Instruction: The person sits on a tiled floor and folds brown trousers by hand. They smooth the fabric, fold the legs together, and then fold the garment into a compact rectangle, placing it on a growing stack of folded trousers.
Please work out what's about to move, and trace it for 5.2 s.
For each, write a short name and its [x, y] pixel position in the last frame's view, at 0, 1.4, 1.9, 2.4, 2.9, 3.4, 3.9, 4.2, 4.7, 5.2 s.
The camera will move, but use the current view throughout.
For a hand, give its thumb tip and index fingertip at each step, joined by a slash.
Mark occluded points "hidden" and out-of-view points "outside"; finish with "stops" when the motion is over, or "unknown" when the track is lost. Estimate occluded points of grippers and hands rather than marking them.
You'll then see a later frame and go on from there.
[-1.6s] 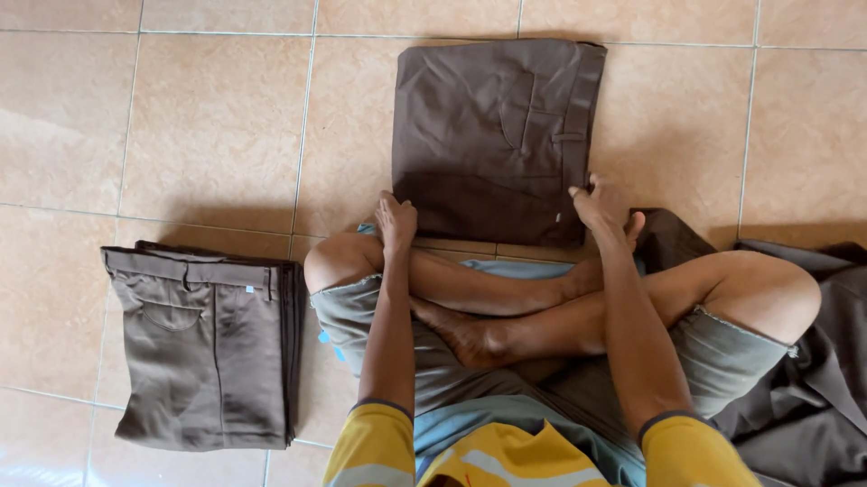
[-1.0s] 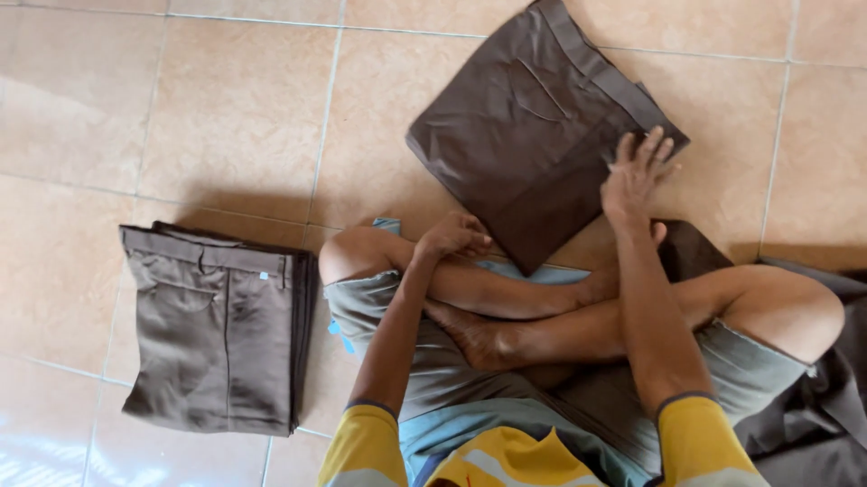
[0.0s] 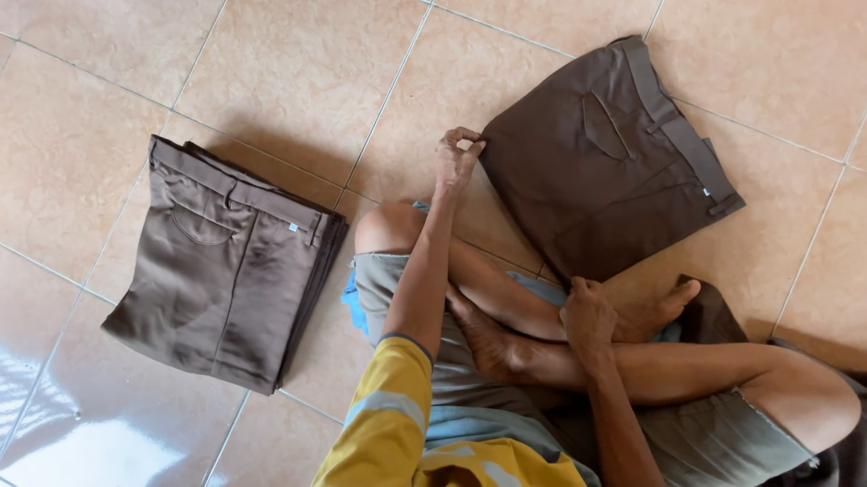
folded brown trousers: [606, 162] [595, 169] [596, 172] [560, 152] [570, 174] [565, 172] [563, 175] [566, 176] [567, 183] [573, 175]
left hand: [480, 143]/[477, 137] [473, 144]/[456, 134] [506, 226]/[482, 191] [497, 203]/[469, 170] [524, 200]/[492, 157] [535, 216]/[513, 163] [534, 217]/[513, 164] [535, 217]/[514, 164] [540, 222]/[517, 163] [547, 239]/[534, 175]
right hand: [575, 294]/[576, 281] [565, 301]/[558, 289] [543, 286]/[550, 285] [634, 222]/[663, 222] [617, 256]/[645, 246] [577, 222]/[624, 208] [601, 206]/[638, 191] [604, 210]/[639, 194] [607, 228]/[657, 217] [567, 228]/[609, 201]

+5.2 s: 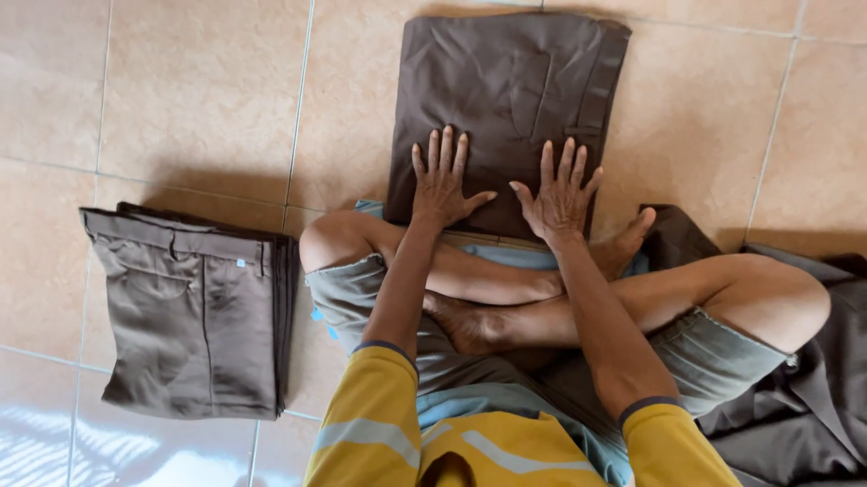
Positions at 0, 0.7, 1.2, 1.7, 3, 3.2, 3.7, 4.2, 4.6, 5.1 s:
folded brown trousers: [504, 124] [507, 128] [509, 126] [514, 127] [466, 165] [354, 195] [1, 417] [162, 342] [130, 356] [152, 307]
left hand: [495, 198]/[465, 135] [491, 204]/[455, 144] [449, 173]/[428, 143] [421, 149]/[393, 142] [356, 174]/[350, 171] [249, 231]/[242, 228] outside [199, 416]/[211, 420] [190, 385]/[142, 412] [223, 344]/[166, 357]
right hand: [512, 182]/[548, 142] [538, 171]/[572, 140] [545, 174]/[566, 147] [557, 163]/[618, 149] [544, 109]/[559, 88] [423, 122]/[425, 93] [61, 279]/[46, 253] [208, 253]/[208, 229] [172, 299]/[139, 272] [220, 268]/[199, 229]

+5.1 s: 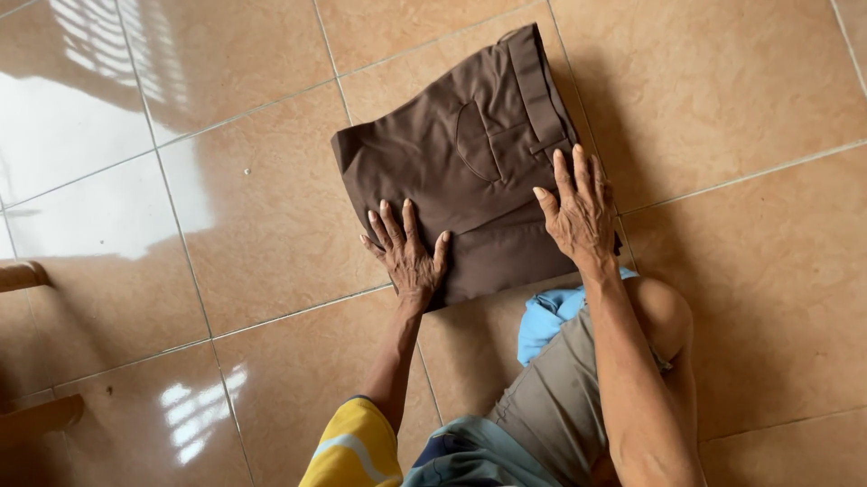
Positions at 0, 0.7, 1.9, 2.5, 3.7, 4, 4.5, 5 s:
folded brown trousers: [467, 169] [411, 181] stops
loose brown trousers: hidden hidden hidden outside outside outside [808, 310] [792, 292]
left hand: [448, 234]/[407, 203] [684, 257]/[676, 195] outside outside outside outside [678, 243]/[651, 210] [686, 295]/[679, 238]
right hand: [537, 191]/[557, 153] [819, 314]/outside outside outside outside outside [788, 362]/[852, 356] [820, 394]/[853, 375]

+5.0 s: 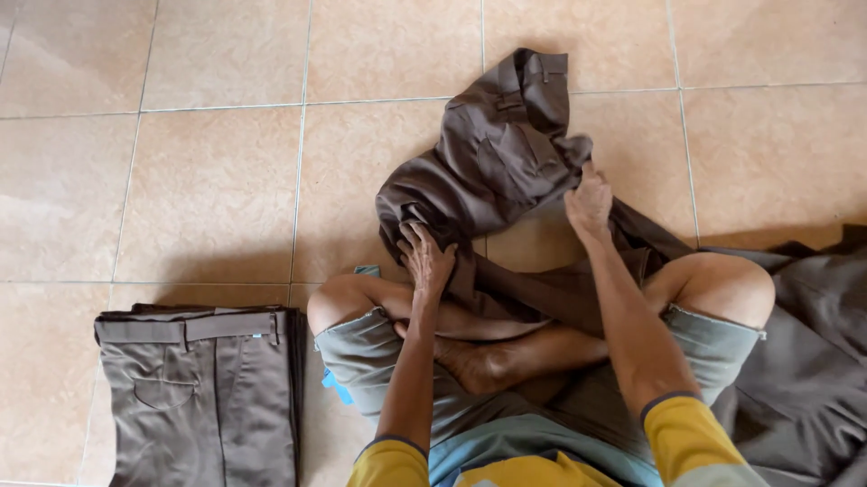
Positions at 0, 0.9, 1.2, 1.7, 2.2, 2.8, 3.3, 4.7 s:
loose brown trousers: [494, 176] [488, 205] [504, 211] [468, 175] [472, 202] [499, 205] [499, 202] [484, 203]
left hand: [455, 245]/[411, 222] [423, 241]/[411, 221] [443, 257]/[445, 236] [391, 177]/[399, 129] [445, 257]/[432, 223] [522, 179]/[517, 167] [491, 220]/[468, 201] [493, 212]/[492, 206]
right hand: [583, 201]/[578, 174] [488, 254]/[491, 253] [514, 196]/[557, 157] [542, 188]/[551, 151] [515, 271]/[515, 258] [554, 214]/[545, 212] [572, 203]/[596, 209] [547, 225]/[534, 207]

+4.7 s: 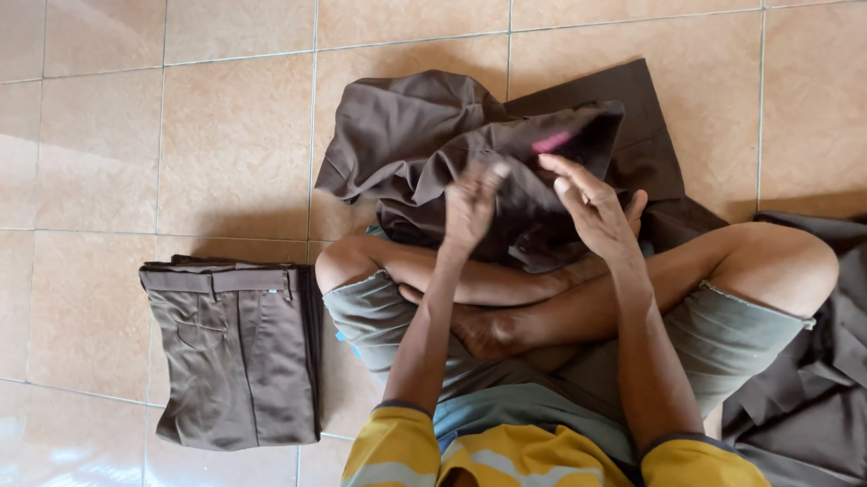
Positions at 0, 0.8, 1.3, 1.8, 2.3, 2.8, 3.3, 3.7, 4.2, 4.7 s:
loose brown trousers: [488, 162] [482, 155] [501, 154] [503, 158] [455, 161] [482, 153] [566, 49] [534, 106] [527, 104] [522, 104]
left hand: [499, 171]/[499, 164] [370, 169]/[383, 178] [573, 166]/[584, 138] [584, 178]/[594, 167] [513, 138]/[499, 135] [572, 139]/[554, 136] [384, 122]/[384, 119] [336, 197]/[345, 209] [334, 181]/[337, 188] [326, 174]/[327, 182]
right hand: [554, 189]/[542, 167] [529, 243]/[538, 235] [596, 205]/[597, 190] [594, 191]/[595, 170] [429, 268]/[429, 245] [450, 214]/[436, 190] [615, 177]/[619, 148] [607, 202]/[607, 197] [646, 161]/[650, 154] [629, 80]/[632, 77]

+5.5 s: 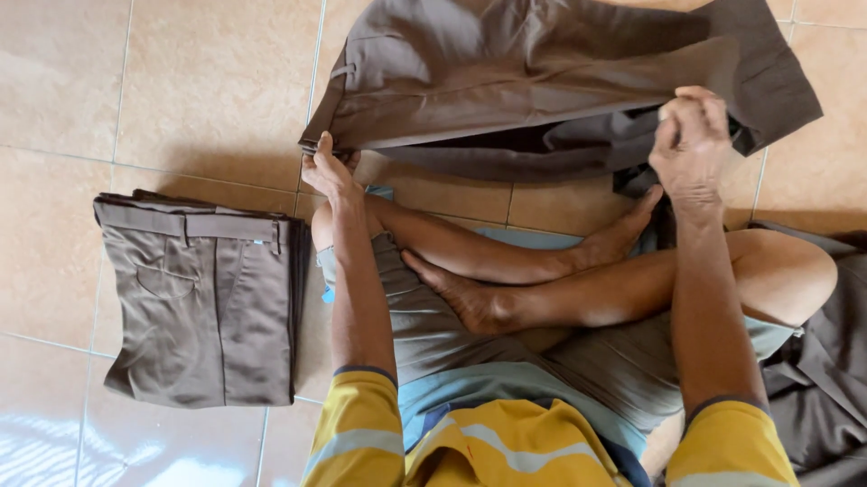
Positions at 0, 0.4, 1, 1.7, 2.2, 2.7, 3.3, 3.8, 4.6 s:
loose brown trousers: [549, 81] [557, 92] [563, 94] [558, 97] [561, 94] [556, 102] [555, 93] [555, 105] [561, 94]
left hand: [325, 139]/[328, 145] [325, 137]/[321, 147] [323, 138]/[315, 147] [324, 141]/[317, 149] [325, 138]/[318, 149] [319, 139]/[309, 159] stops
right hand: [673, 121]/[662, 117] [604, 158]/[604, 148] [635, 135]/[630, 139] [612, 156]/[610, 148] [604, 159]/[603, 159] [601, 194]/[611, 181] [577, 189]/[583, 181] [607, 153]/[610, 132] [657, 145]/[654, 144]

